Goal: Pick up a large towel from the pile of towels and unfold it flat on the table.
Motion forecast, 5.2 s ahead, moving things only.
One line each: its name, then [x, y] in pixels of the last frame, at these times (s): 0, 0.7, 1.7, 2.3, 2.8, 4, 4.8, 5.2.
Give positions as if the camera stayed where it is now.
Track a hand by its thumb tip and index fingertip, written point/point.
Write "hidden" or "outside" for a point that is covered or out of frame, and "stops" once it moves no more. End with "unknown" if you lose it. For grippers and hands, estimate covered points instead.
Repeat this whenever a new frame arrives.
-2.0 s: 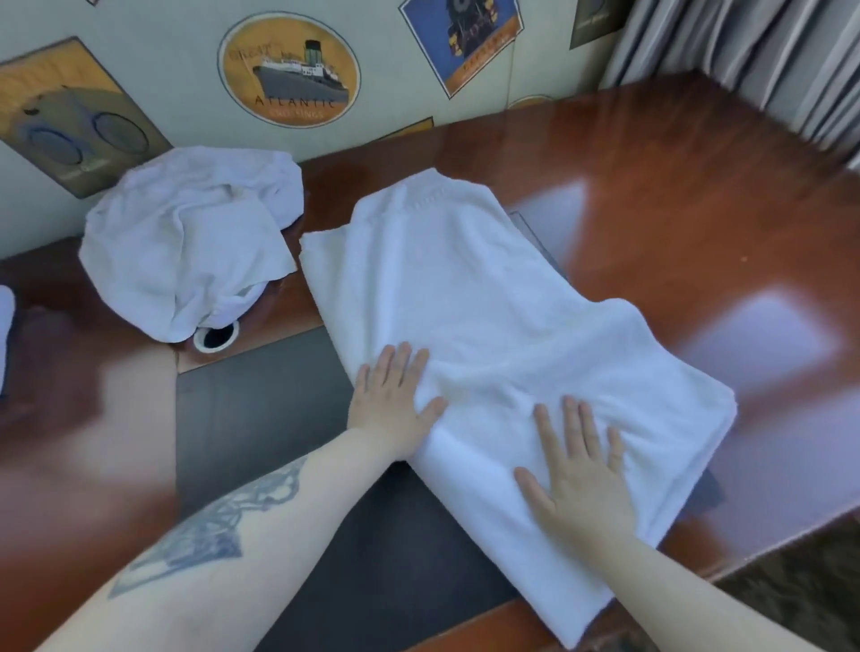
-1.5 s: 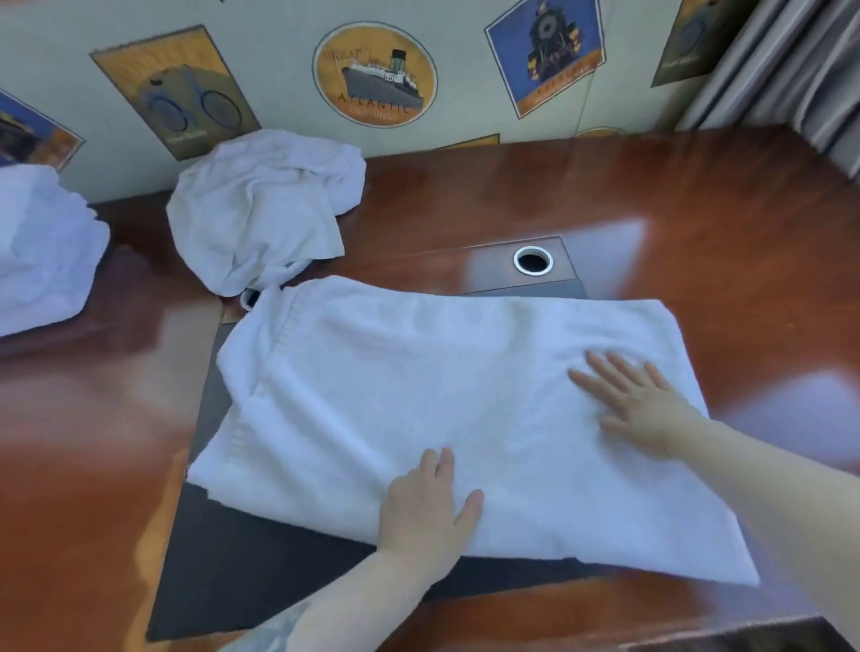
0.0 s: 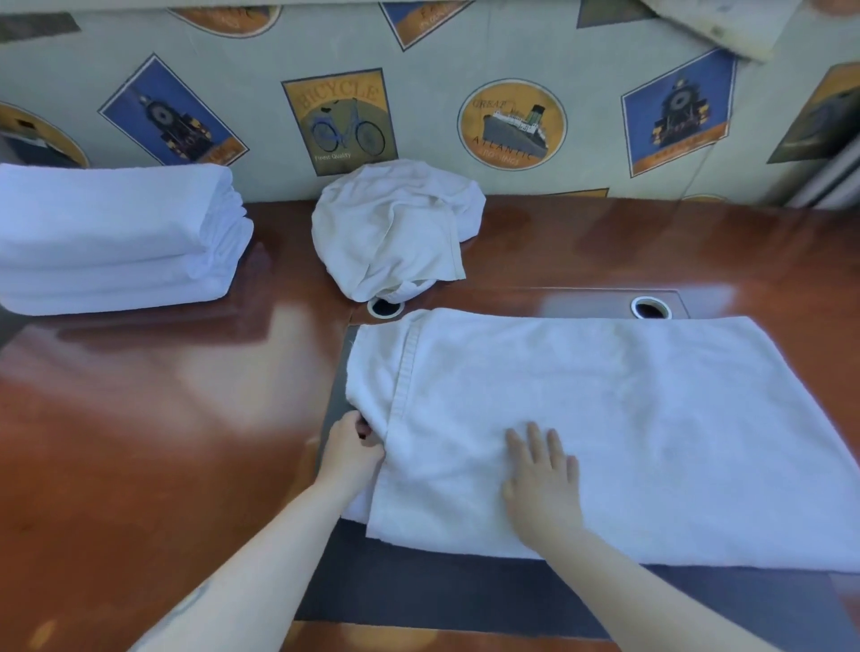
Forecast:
large white towel: [591, 430] [563, 357] [544, 440] [564, 439] [574, 357] [568, 369] [623, 413] [633, 413]
left hand: [388, 435]/[379, 423] [400, 444]/[395, 463] [363, 471]/[333, 498] [408, 402]/[399, 416] [403, 401]/[395, 416] [740, 465]/[764, 434] [786, 371]/[781, 373] [769, 372]/[789, 374]
right hand: [512, 476]/[513, 424] [415, 356]/[398, 336] [407, 312]/[422, 314] [424, 289]/[426, 288] [436, 335]/[430, 312] [791, 508]/[843, 496] outside outside

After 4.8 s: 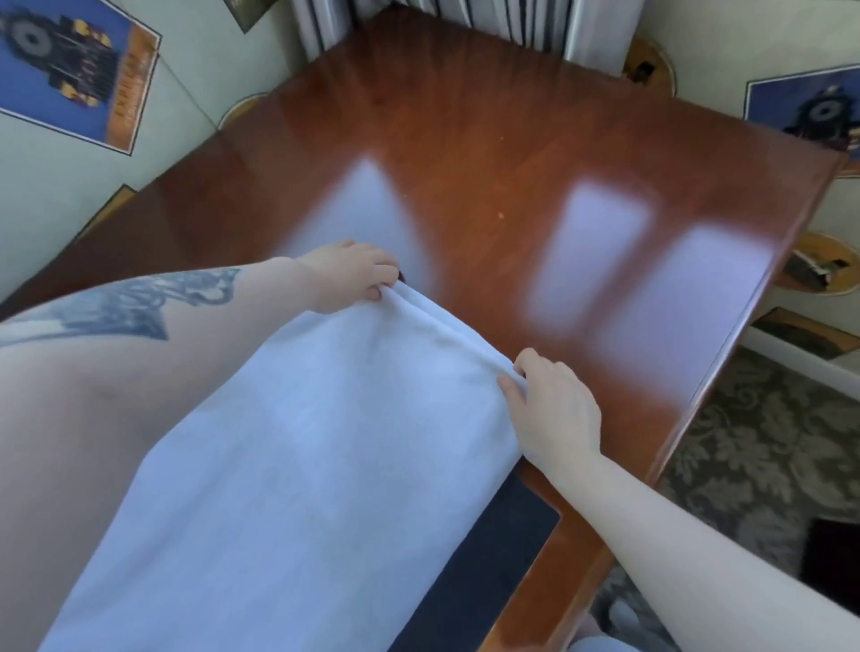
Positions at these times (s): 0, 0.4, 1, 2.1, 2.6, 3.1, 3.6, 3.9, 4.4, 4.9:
large white towel: [255, 524] [279, 493] [258, 534] [225, 568] [259, 548] [313, 486] [220, 548] [185, 562] [209, 567] [208, 584]
left hand: [382, 284]/[385, 283] [377, 291]/[395, 273] [313, 273]/[333, 274] [232, 406]/[248, 404] [329, 385]/[353, 335] [330, 290]/[351, 270] [146, 390]/[179, 377] [14, 509]/[67, 480] [92, 532]/[79, 542] [150, 609]/[79, 611]
right hand: [508, 369]/[526, 380] [508, 387]/[522, 360] [517, 404]/[511, 388] [325, 571]/[317, 542] [397, 475]/[435, 416] [475, 417]/[503, 400] [300, 626]/[294, 563] outside outside [271, 554]/[266, 522]

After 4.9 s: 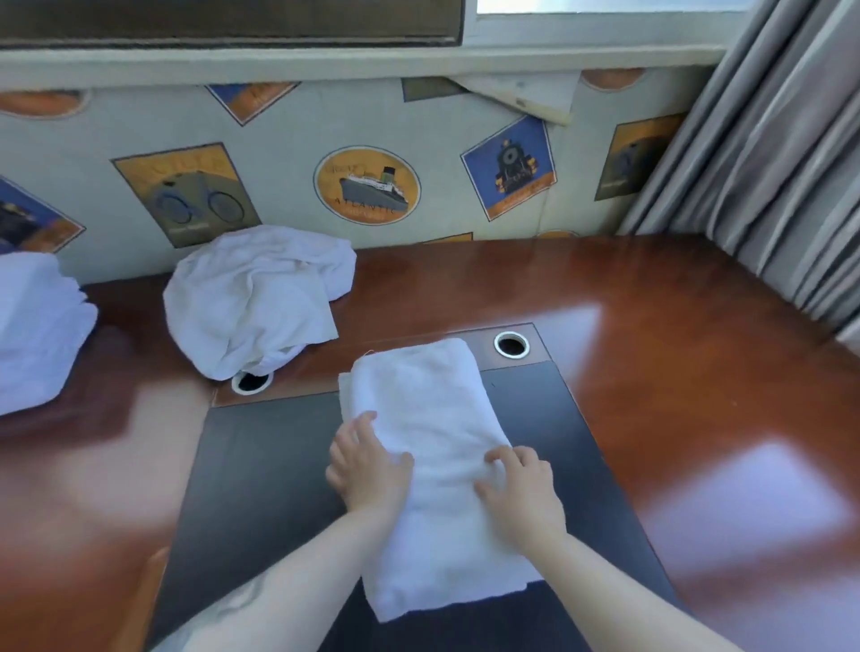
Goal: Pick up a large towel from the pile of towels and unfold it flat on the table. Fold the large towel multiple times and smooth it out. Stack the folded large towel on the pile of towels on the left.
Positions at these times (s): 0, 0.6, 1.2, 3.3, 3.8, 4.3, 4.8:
large white towel: [437, 464] [438, 490] [433, 487] outside outside outside outside
left hand: [402, 449]/[371, 419] [354, 529]/[369, 477] [434, 531]/[397, 491] outside outside outside outside
right hand: [483, 478]/[487, 458] [430, 592]/[434, 574] [441, 504]/[419, 462] outside outside outside outside

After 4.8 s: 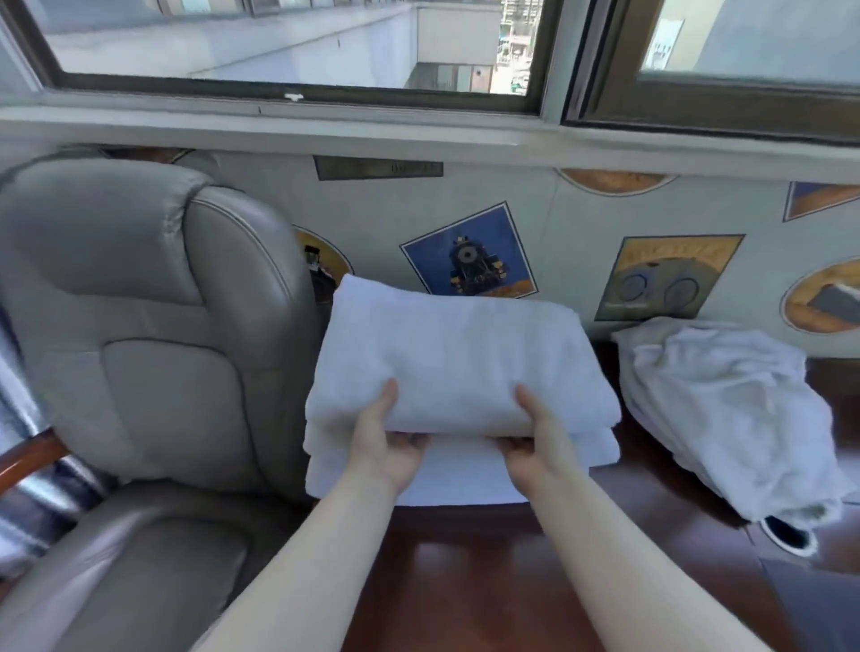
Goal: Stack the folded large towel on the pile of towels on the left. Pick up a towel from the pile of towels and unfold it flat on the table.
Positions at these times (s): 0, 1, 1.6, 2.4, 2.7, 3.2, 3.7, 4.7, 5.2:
large white towel: [460, 363] [451, 368] [452, 364] [438, 350] stops
small white towel: [736, 419] [736, 419] [736, 419] [736, 419] [763, 447] outside outside outside outside
left hand: [404, 378]/[406, 380] [408, 329]/[384, 304] [376, 406]/[354, 363] [746, 616]/[709, 560] [756, 605]/[759, 577] outside outside outside outside
right hand: [504, 389]/[507, 389] [491, 339]/[518, 312] [612, 425]/[595, 414] [737, 506]/[719, 481] [802, 617]/[819, 621] outside outside outside outside

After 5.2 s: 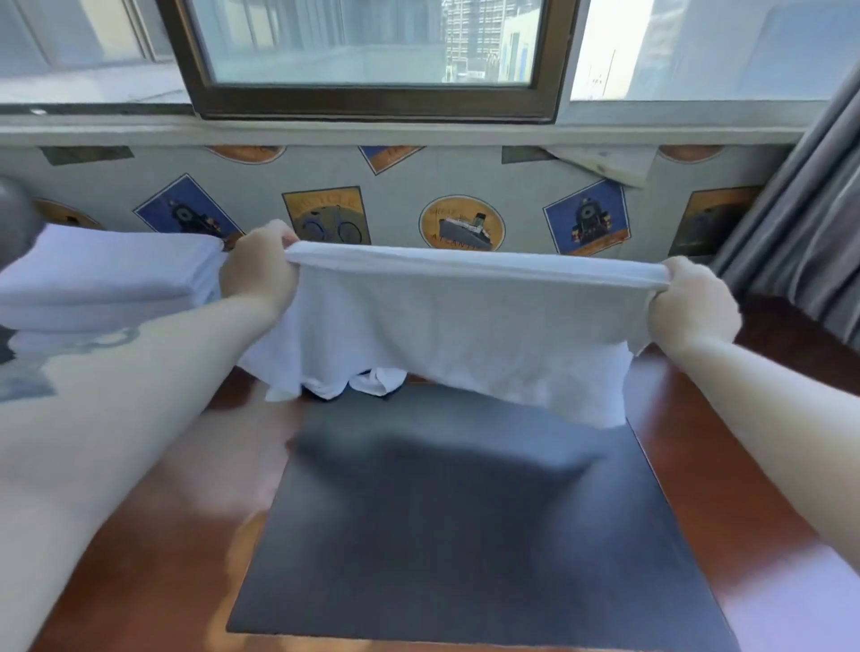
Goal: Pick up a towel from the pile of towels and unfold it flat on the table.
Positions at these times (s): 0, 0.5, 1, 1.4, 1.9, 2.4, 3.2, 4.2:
small white towel: [464, 323] [440, 440] [445, 460] [454, 484] [457, 487] [383, 488] [361, 516] [346, 508]
left hand: [282, 250]/[293, 247] [266, 511]/[312, 489] [406, 522]/[393, 477] [416, 543]/[396, 511] [265, 527]/[252, 484] [142, 561]/[142, 565] [194, 445]/[185, 428] [346, 494]/[344, 448]
right hand: [675, 297]/[664, 282] [616, 523]/[580, 502] [489, 521]/[488, 483] [483, 533]/[482, 512] [390, 567]/[390, 512] [187, 546]/[189, 502] [183, 560]/[208, 509] [476, 510]/[499, 480]

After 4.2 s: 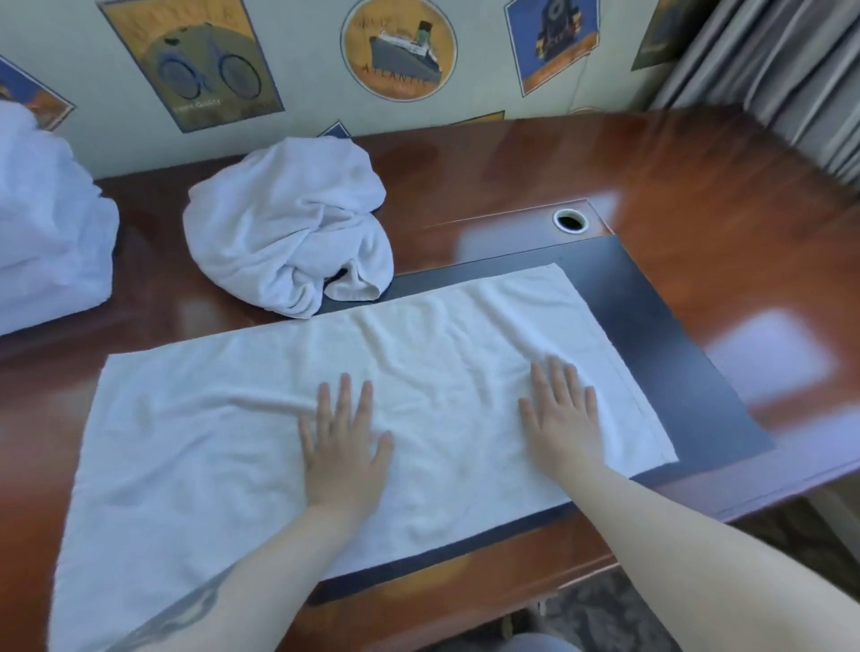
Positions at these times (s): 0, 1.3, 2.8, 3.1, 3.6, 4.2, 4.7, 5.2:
small white towel: [370, 430] [463, 413] [309, 471] [253, 469] [219, 468] [168, 465] [177, 460] [186, 455]
left hand: [384, 424]/[363, 375] [552, 312]/[569, 285] [280, 309]/[300, 290] [162, 316]/[189, 291] [119, 384]/[126, 348] [87, 377]/[99, 337] [63, 386]/[87, 358] [77, 392]/[108, 361]
right hand: [526, 396]/[539, 360] [594, 340]/[610, 303] [331, 550]/[348, 582] [170, 614]/outside outside outside outside/[5, 630] outside

